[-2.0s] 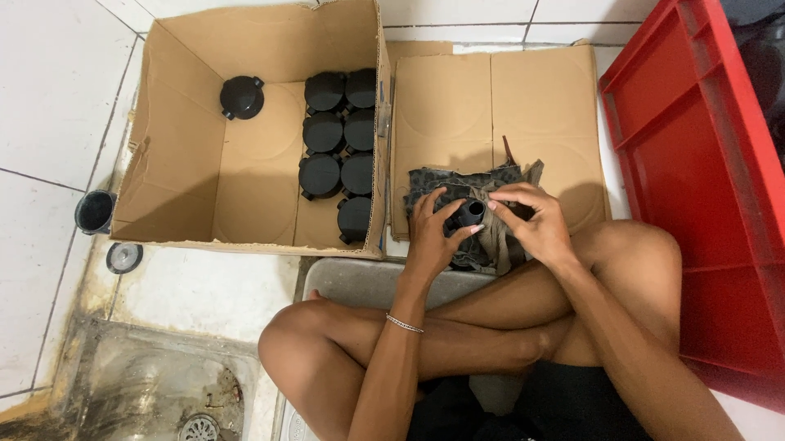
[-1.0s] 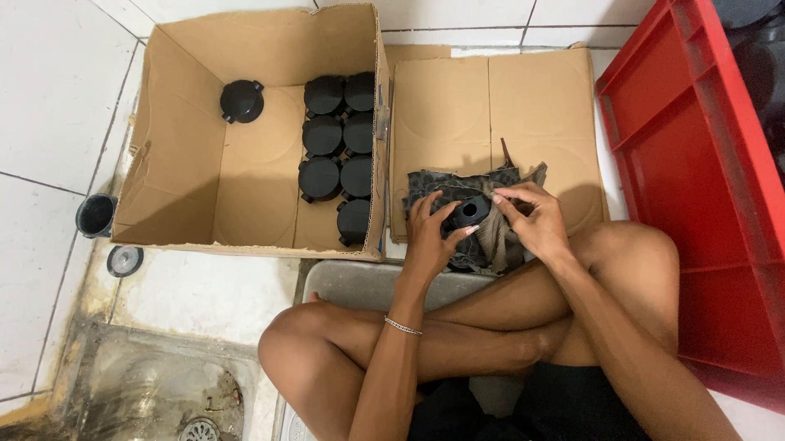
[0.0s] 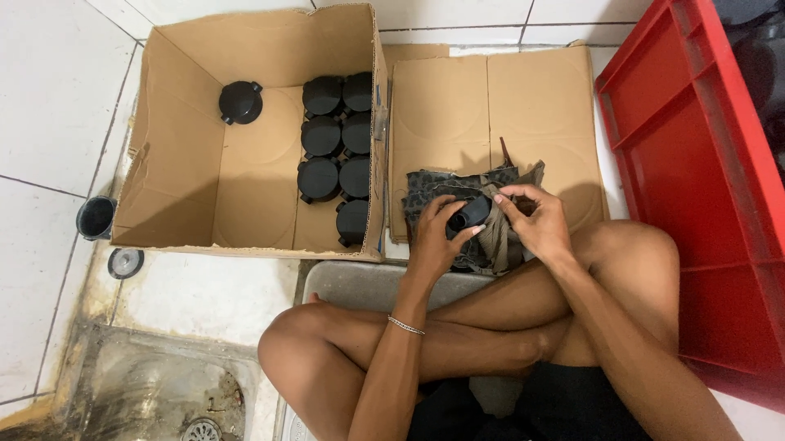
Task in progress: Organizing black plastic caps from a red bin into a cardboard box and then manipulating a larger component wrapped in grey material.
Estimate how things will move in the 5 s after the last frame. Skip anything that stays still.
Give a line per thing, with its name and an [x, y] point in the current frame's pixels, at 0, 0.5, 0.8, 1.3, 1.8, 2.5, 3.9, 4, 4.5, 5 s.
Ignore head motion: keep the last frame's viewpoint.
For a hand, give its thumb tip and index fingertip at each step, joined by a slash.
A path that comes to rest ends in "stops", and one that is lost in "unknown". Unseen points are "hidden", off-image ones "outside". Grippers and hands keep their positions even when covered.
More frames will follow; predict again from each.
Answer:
right hand: [499, 203]/[500, 194] [501, 201]/[499, 195] [493, 206]/[488, 202] [504, 200]/[502, 196] [490, 208]/[486, 201] [489, 209]/[486, 201] [494, 201]/[496, 195] [499, 202]/[501, 199] [502, 202]/[501, 198] [494, 203]/[494, 198]

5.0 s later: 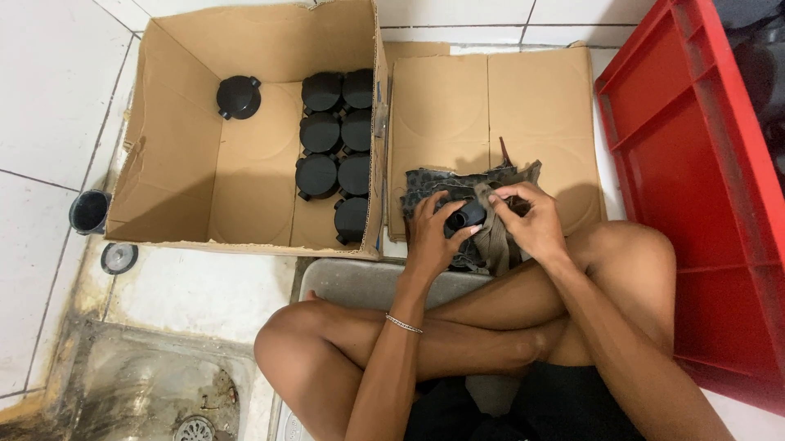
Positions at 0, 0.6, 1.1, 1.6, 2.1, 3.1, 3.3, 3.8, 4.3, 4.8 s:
right hand: [494, 202]/[494, 197] [495, 201]/[496, 195] [492, 203]/[494, 195] [487, 214]/[482, 207] [501, 199]/[501, 195] [488, 209]/[486, 203] [498, 200]/[499, 196] [485, 214]/[483, 199] [491, 211]/[485, 204] [499, 200]/[508, 176]

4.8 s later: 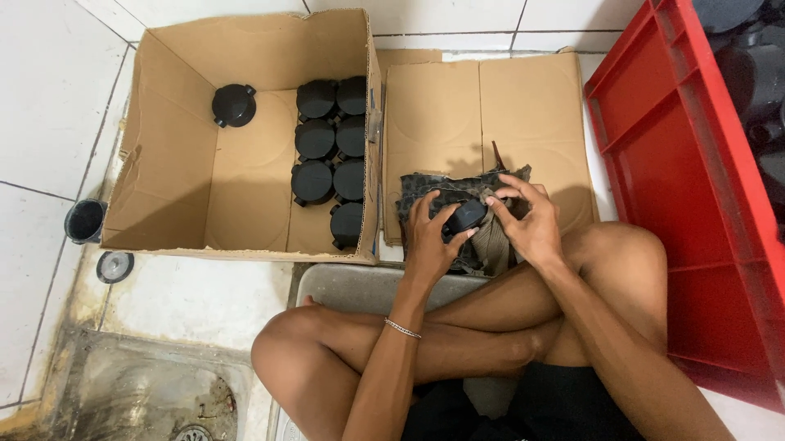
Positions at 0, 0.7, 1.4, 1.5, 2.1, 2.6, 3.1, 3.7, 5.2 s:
right hand: [491, 202]/[499, 179] [486, 206]/[495, 180] [480, 211]/[485, 186] [474, 215]/[478, 194] [473, 216]/[478, 201] [483, 201]/[491, 198] [477, 206]/[480, 197] stops

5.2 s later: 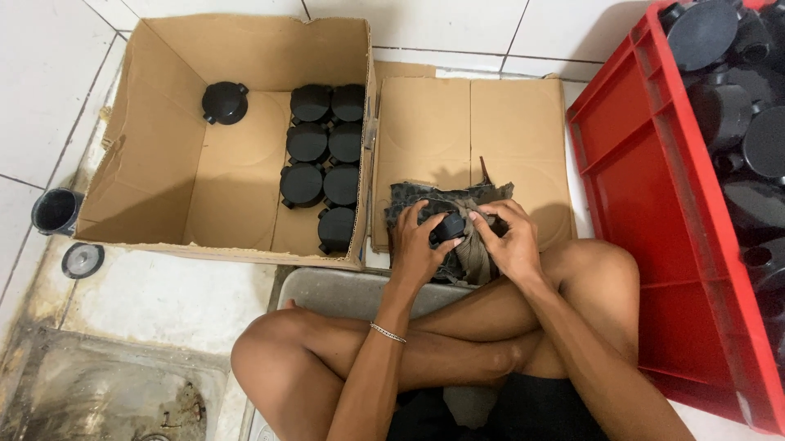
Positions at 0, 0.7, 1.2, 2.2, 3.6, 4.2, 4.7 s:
right hand: [473, 218]/[479, 212] [481, 213]/[485, 209] [482, 214]/[485, 208] [462, 230]/[458, 225] [480, 215]/[485, 205] [480, 213]/[478, 207] [472, 219]/[467, 212]

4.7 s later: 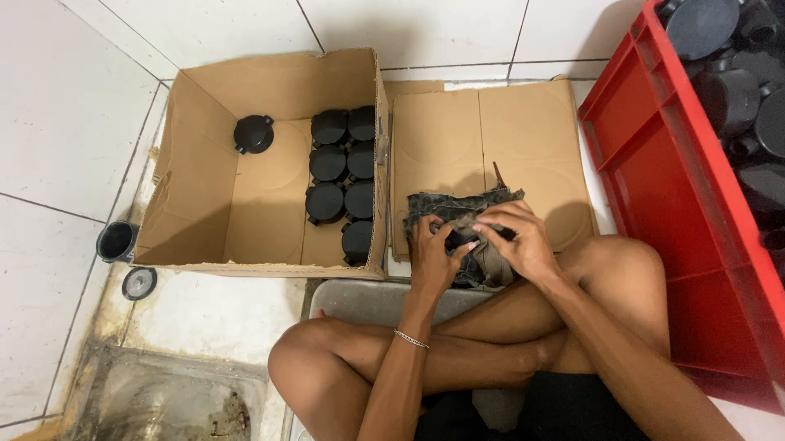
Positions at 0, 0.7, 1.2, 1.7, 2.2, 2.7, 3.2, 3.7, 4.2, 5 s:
black round plastic component with spout: [456, 239] [461, 230] [459, 229] [458, 225] [463, 224] [459, 229] [458, 229] [457, 229] [459, 229] [466, 226]
right hand: [482, 226]/[477, 220] [494, 214]/[499, 208] [488, 220]/[488, 214] [488, 220]/[479, 212] [494, 213]/[489, 209] [484, 223]/[474, 217] [480, 224]/[471, 217] [480, 224]/[470, 212] [481, 223]/[477, 216] [490, 216]/[486, 208]

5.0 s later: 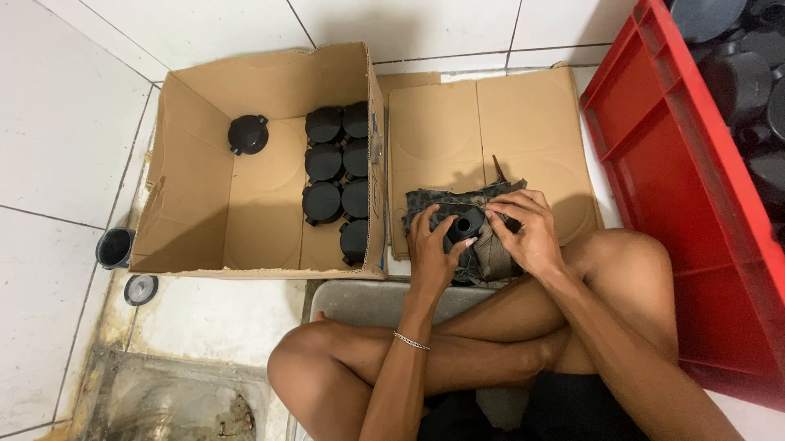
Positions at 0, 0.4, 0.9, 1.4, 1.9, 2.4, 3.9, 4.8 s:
right hand: [490, 214]/[486, 206] [485, 218]/[481, 212] [490, 217]/[482, 210] [493, 219]/[488, 212] [493, 216]/[488, 209] [492, 216]/[488, 211] [492, 215]/[495, 199] [514, 202]/[524, 186]

